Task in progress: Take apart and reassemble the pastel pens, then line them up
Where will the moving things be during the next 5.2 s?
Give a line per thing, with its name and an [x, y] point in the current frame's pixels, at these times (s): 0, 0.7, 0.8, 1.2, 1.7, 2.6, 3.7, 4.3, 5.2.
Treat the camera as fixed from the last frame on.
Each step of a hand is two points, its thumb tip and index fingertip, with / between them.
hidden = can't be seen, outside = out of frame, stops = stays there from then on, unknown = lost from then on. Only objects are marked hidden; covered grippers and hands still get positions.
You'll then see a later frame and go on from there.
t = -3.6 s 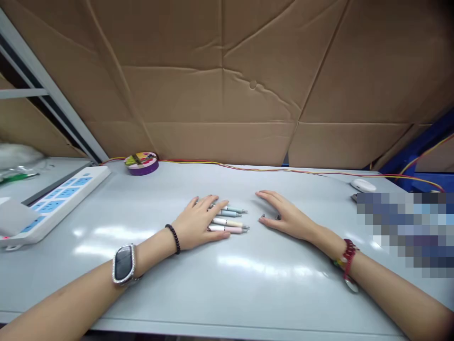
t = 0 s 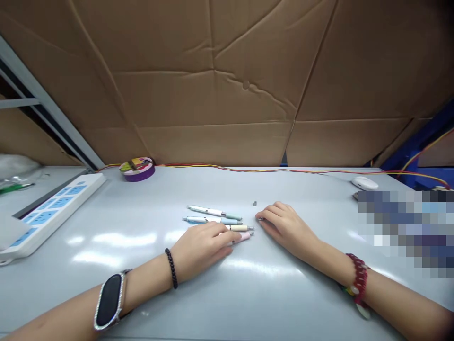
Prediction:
pink and white pen: [238, 239] [233, 228] [233, 230] [235, 233] [236, 235] [236, 237] [236, 244] [237, 246] [238, 248]
silver cone pen tip: [260, 220] [260, 227] [259, 229] [258, 231] [258, 233] [257, 237] [255, 242] [255, 244] [256, 247]
left hand: [231, 246]/[242, 240] [227, 231]/[239, 215] [228, 233]/[240, 216] [224, 238]/[242, 223] [227, 238]/[243, 226] [231, 242]/[245, 229] [234, 249]/[234, 246] [233, 250]/[231, 248] [234, 251]/[231, 250]
right hand: [264, 221]/[258, 221] [266, 233]/[259, 230] [265, 232]/[258, 230] [263, 234]/[258, 232] [262, 232]/[259, 235] [260, 237]/[257, 239] [259, 244]/[252, 243] [257, 247]/[258, 250] [257, 248]/[257, 247]

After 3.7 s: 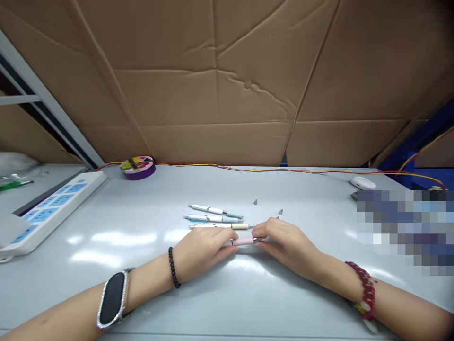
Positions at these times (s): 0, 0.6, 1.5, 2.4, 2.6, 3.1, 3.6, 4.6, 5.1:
pink and white pen: [238, 242] [238, 243] [239, 246] [240, 247] [239, 248] [238, 249] [245, 253] stops
silver cone pen tip: [256, 240] [256, 242] [257, 244] [257, 246] [258, 247] [258, 250] [258, 253] stops
left hand: [236, 246]/[235, 244] [235, 248]/[232, 246] [235, 249]/[232, 248] [236, 250]/[232, 249] [236, 251]/[233, 251] [238, 259]/[243, 243] [238, 256]/[241, 252] [239, 255]/[237, 255] [239, 255]/[237, 254]
right hand: [260, 242]/[254, 241] [259, 245]/[259, 248] [258, 246]/[258, 245] [260, 246]/[260, 248] [264, 246]/[261, 253] [265, 248]/[260, 253] [258, 257]/[265, 258] [260, 256]/[259, 255] [257, 259]/[261, 256]

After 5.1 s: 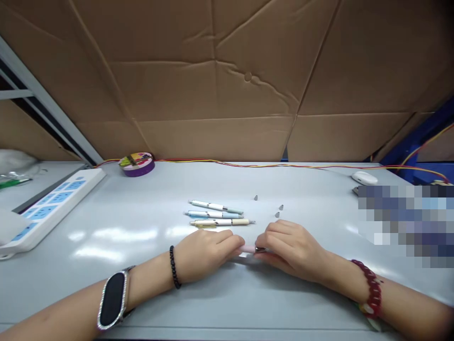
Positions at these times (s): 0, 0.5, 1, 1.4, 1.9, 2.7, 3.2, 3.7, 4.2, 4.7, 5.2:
pink and white pen: [245, 248] [245, 248] [243, 247] [241, 250] [240, 248] [241, 242] [241, 246] [234, 237] stops
cream and white pen: [223, 222] [223, 222] [223, 222] [223, 222] [223, 222] [223, 222] [223, 222] [230, 222] [231, 230] [235, 227] [237, 230]
silver cone pen tip: [259, 249] hidden hidden hidden hidden [257, 242] [258, 251] [264, 241] stops
silver cone pen tip: [277, 214] [277, 214] [277, 214] [277, 214] [277, 214] [277, 214] [277, 214] [271, 219] [265, 223] [269, 227] [264, 232]
left hand: [240, 250]/[238, 249] [241, 251]/[237, 249] [240, 251]/[235, 249] [236, 249]/[232, 249] [240, 248]/[231, 248] [239, 246]/[235, 245] [234, 242]/[236, 237] [224, 224]/[224, 225] [226, 224]/[225, 229] [228, 221]/[227, 231] [231, 228]/[231, 233]
right hand: [258, 254]/[261, 251] [255, 251]/[267, 257] [253, 255]/[262, 255] [255, 252]/[266, 259] [255, 250]/[266, 260] [255, 251]/[263, 250] [260, 253]/[265, 255] [277, 221]/[272, 226] [268, 225]/[263, 229] [274, 231]/[272, 224] [270, 236]/[266, 230]

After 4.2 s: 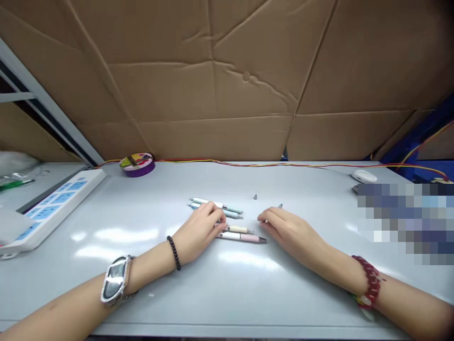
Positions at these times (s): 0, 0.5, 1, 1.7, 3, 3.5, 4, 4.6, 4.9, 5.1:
cream and white pen: [230, 228] [235, 226] [236, 229] [239, 231] [239, 237] [238, 234] stops
silver cone pen tip: [264, 222] [267, 225] [263, 230] [263, 231] [260, 237] [259, 233] [255, 234] stops
left hand: [226, 223]/[225, 227] [227, 220]/[226, 230] [230, 227]/[231, 231] [233, 233]/[233, 232] [234, 238]/[236, 238] [236, 239]/[239, 231] [239, 236]/[236, 234] [236, 233]/[235, 234] [238, 239]/[238, 235] [236, 235]/[235, 236]
right hand: [267, 223]/[263, 227] [272, 229]/[270, 222] [269, 234]/[265, 228] [270, 235]/[264, 232] [266, 242]/[262, 241] [264, 238]/[261, 236] [263, 240]/[256, 241] [260, 237]/[252, 233] [256, 240]/[253, 241] [256, 240]/[250, 236]

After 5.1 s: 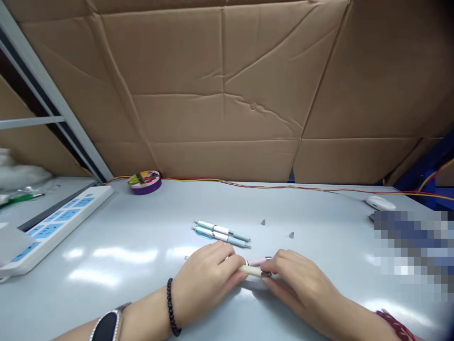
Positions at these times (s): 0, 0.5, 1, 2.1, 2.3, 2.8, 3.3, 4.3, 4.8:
cream and white pen: [245, 270] [247, 275] [243, 281] [229, 301] stops
blue and white pen: [221, 237] [221, 237] [221, 237] [244, 257] [245, 260] [247, 264] [248, 266] [251, 270] [250, 271]
silver cone pen tip: [292, 235] [292, 235] [292, 235] [277, 258] [272, 260] [274, 266] [276, 268] [274, 274] [272, 277]
left hand: [245, 271]/[243, 271] [247, 277]/[243, 277] [240, 267]/[242, 262] [234, 256]/[244, 256] [237, 258]/[245, 257] [240, 262]/[247, 257] [241, 265]/[248, 260] [243, 273]/[249, 264] [242, 271]/[248, 263]
right hand: [267, 279]/[260, 272] [267, 280]/[277, 296] [275, 257]/[279, 258] [283, 265]/[278, 260] [279, 267]/[274, 263] [277, 270]/[271, 266] [274, 278]/[267, 262] [273, 277]/[274, 284] [271, 284]/[272, 282]

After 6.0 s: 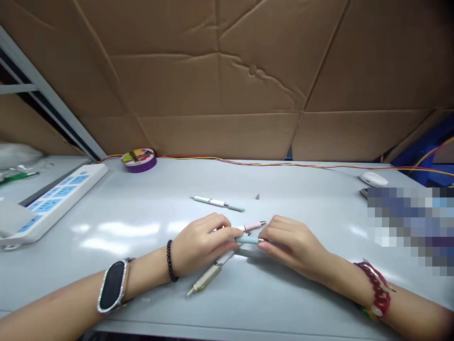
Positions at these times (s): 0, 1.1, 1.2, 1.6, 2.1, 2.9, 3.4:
blue and white pen: [241, 240] [233, 224] [225, 213] [223, 218] stops
silver cone pen tip: [261, 241] [257, 223] [248, 210] [252, 220] stops
left hand: [234, 241]/[240, 235] [228, 227]/[235, 222] [224, 217]/[230, 212] [222, 202]/[225, 203] [204, 177]/[207, 185] [215, 195]/[210, 206] [217, 200]/[211, 210]
right hand: [261, 244]/[260, 247] [271, 221]/[263, 222] [272, 206]/[265, 203] [260, 199]/[258, 197] [258, 200]/[255, 201] [254, 203]/[250, 203] [255, 205]/[250, 203]

